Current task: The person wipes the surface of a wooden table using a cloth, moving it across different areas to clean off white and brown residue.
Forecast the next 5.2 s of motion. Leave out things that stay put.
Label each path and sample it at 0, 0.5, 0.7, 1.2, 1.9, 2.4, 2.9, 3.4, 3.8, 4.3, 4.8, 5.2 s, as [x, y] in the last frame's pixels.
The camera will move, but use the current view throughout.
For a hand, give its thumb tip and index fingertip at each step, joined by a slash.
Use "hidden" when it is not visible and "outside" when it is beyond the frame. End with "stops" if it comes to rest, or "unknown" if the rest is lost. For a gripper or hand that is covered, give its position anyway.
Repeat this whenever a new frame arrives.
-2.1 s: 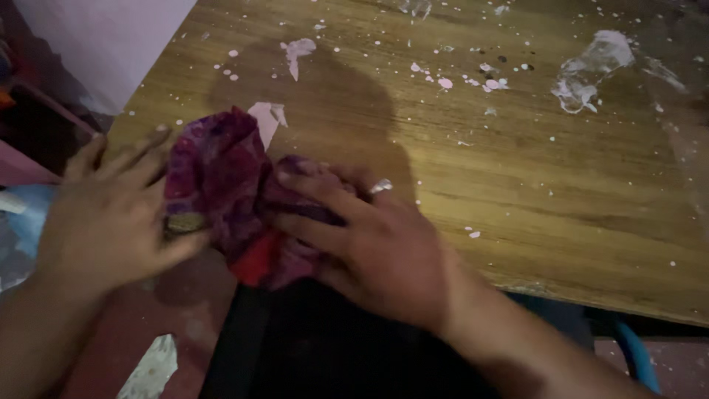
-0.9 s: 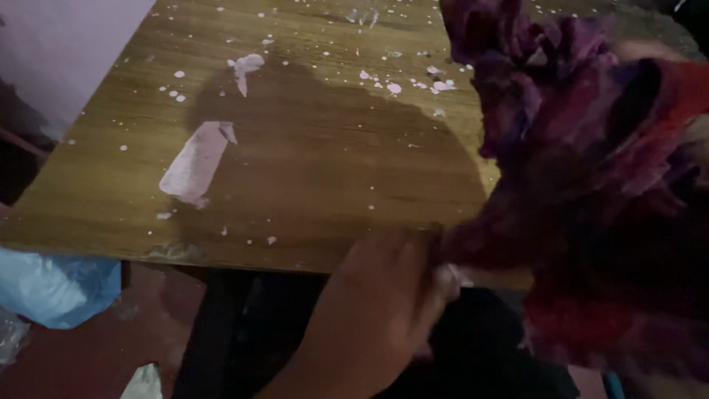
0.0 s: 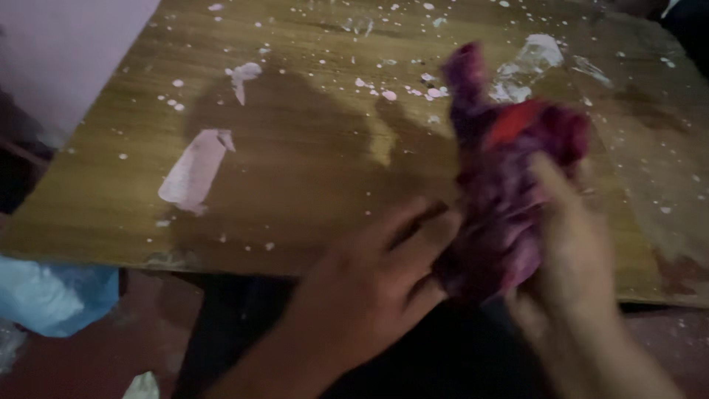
purple and red cloth: [507, 183] [483, 179] [475, 245] [251, 240] [435, 246] [168, 245] [488, 250] [299, 240] [517, 256] [487, 258] [619, 255] [543, 266]
left hand: [451, 295]/[455, 205] [471, 297]/[476, 236] [328, 280]/[322, 219] [173, 239]/[140, 171] [157, 275]/[107, 179] [147, 274]/[105, 179] [263, 301]/[249, 180] [247, 286]/[244, 181] [280, 311]/[281, 188] [434, 311]/[437, 194] [440, 306]/[446, 196] [437, 307]/[441, 190]
right hand: [529, 156]/[518, 134] [468, 203]/[480, 172] [483, 287]/[473, 222] [260, 303]/[208, 218] [442, 305]/[421, 240] [178, 308]/[136, 237] [494, 318]/[480, 244] [294, 299]/[275, 222] [514, 323]/[505, 250] [475, 321]/[477, 254] [596, 306]/[605, 238] [530, 323]/[522, 252]

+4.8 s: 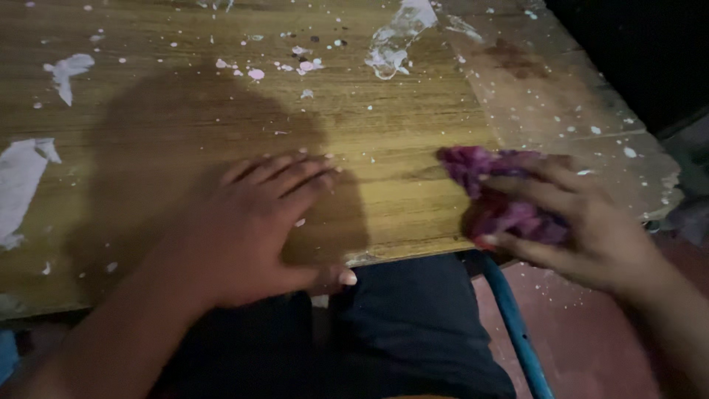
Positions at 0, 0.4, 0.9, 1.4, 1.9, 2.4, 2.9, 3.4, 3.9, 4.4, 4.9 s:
purple and red cloth: [504, 197] [433, 222] [506, 202] [599, 188] [552, 183] [623, 147] [567, 61] [674, 120] [613, 46] [658, 137] [637, 91]
left hand: [343, 281]/[335, 169] [339, 283]/[332, 164] [335, 284]/[338, 163] [337, 284]/[339, 165] [409, 204]/[403, 130] [401, 154]/[397, 98] [412, 82]/[400, 38] [520, 72]/[499, 31] [518, 70]/[497, 34] [515, 68]/[491, 38] [508, 60]/[491, 24]
right hand: [489, 249]/[493, 184] [428, 278]/[412, 212] [481, 253]/[487, 193] [577, 217]/[596, 188] [540, 218]/[549, 173] [610, 173]/[628, 129] [567, 72]/[587, 22] [669, 148]/[689, 97] [609, 65]/[623, 19] [656, 162]/[663, 139] [633, 110]/[644, 63]

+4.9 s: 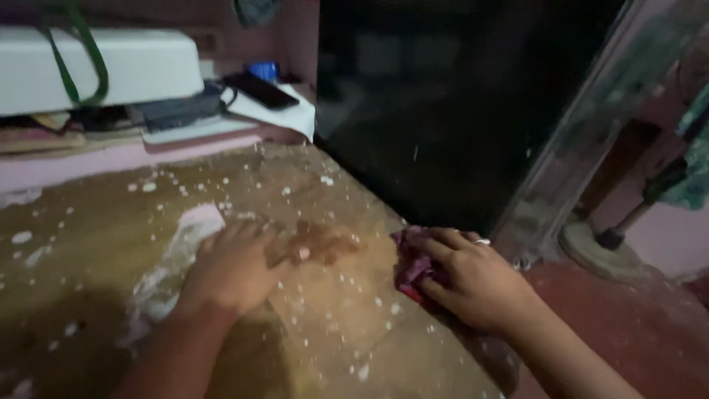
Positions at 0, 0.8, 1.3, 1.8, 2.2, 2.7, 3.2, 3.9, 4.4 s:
purple and red cloth: [417, 263] [413, 264] [324, 175] [330, 176] [319, 166] [282, 138] [323, 177] [246, 162] [302, 162]
left hand: [298, 260]/[274, 223] [269, 224]/[261, 197] [265, 200]/[246, 167] [265, 196]/[248, 170] [262, 199]/[245, 171] [270, 192]/[249, 170] [261, 208]/[244, 178] [231, 228]/[211, 190] [225, 211]/[199, 196]
right hand: [421, 285]/[411, 234] [416, 291]/[406, 255] [330, 187]/[321, 158] [338, 193]/[332, 168] [323, 179]/[321, 151] [284, 145]/[288, 126] [330, 199]/[326, 173] [241, 173]/[241, 155] [307, 172]/[306, 148]

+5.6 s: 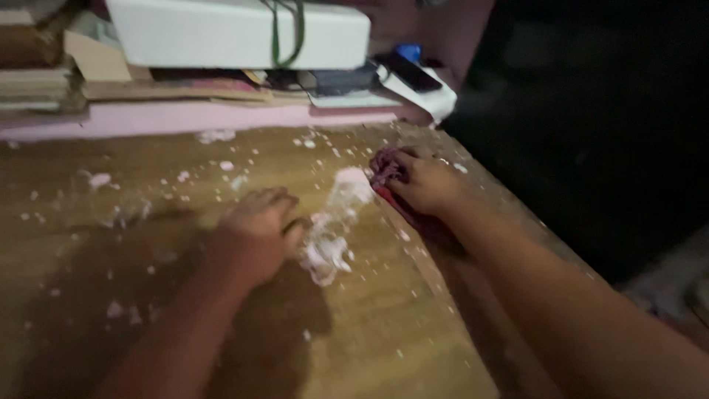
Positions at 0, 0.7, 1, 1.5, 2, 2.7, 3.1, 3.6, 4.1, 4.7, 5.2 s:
purple and red cloth: [390, 174] [400, 207] [445, 279] [356, 190] [343, 164] [416, 303] [328, 195] [322, 212] [390, 357] [303, 177] [308, 202]
left hand: [307, 223]/[298, 193] [316, 236]/[301, 205] [319, 238]/[295, 206] [306, 229]/[293, 205] [309, 231]/[293, 199] [273, 258]/[259, 220] [229, 256]/[215, 214] [226, 254]/[210, 215] [219, 268]/[208, 230] [193, 247]/[169, 217] [193, 245]/[174, 213]
right hand: [392, 184]/[394, 154] [415, 236]/[412, 206] [432, 295]/[426, 255] [364, 203]/[359, 170] [349, 185]/[346, 157] [425, 358]/[416, 298] [317, 217]/[324, 186] [302, 243]/[316, 211] outside/[375, 339] [284, 200]/[306, 163] [292, 229]/[312, 191]

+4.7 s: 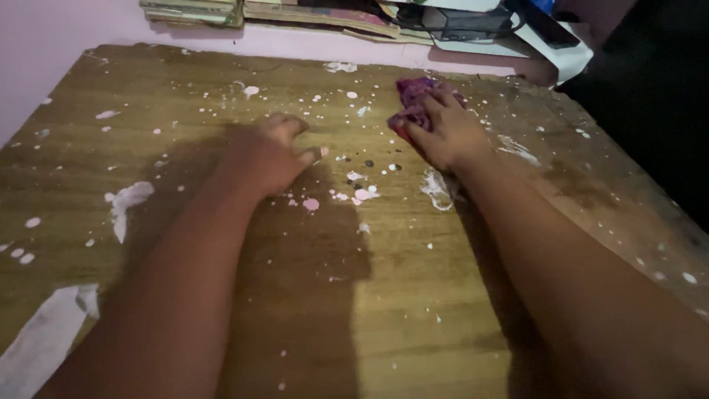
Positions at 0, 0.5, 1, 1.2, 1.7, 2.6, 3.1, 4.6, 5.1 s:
purple and red cloth: [421, 107] [429, 131] [432, 197] [425, 147] [396, 80] [417, 216] [392, 125] [337, 122] [331, 64]
left hand: [322, 154]/[301, 126] [320, 153]/[304, 124] [324, 157]/[302, 131] [316, 157]/[301, 130] [317, 154]/[304, 128] [324, 152]/[304, 130] [319, 155]/[305, 132] [245, 156]/[232, 124] [246, 153]/[228, 117]
right hand: [401, 127]/[424, 95] [411, 152]/[431, 122] [405, 234]/[431, 189] [404, 176]/[426, 133] [379, 97]/[402, 66] [385, 261]/[413, 207] [373, 152]/[399, 117] [321, 155]/[341, 111] [312, 82]/[334, 48]

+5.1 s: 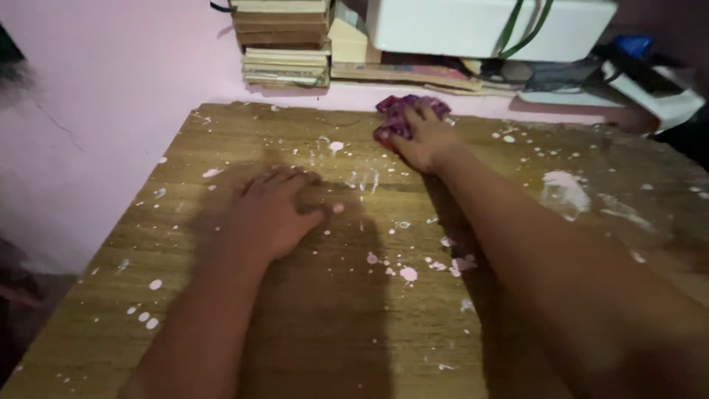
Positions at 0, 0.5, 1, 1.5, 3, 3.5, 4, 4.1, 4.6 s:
purple and red cloth: [405, 119] [391, 259] [359, 163] [346, 122] [261, 135] [54, 321] [189, 126] [218, 122] [343, 153]
left hand: [330, 212]/[311, 175] [314, 210]/[288, 178] [267, 212]/[257, 175] [265, 206]/[252, 176] [187, 198]/[177, 179] [111, 179]/[120, 198] [203, 213]/[180, 166] [202, 224]/[185, 172] [219, 214]/[195, 169]
right hand: [387, 137]/[408, 103] [369, 318]/[384, 256] [337, 195]/[357, 158] [324, 145]/[348, 109] [238, 165]/[260, 128] outside/[17, 340] [190, 154]/[185, 134] [220, 147]/[215, 121] [342, 186]/[344, 155]

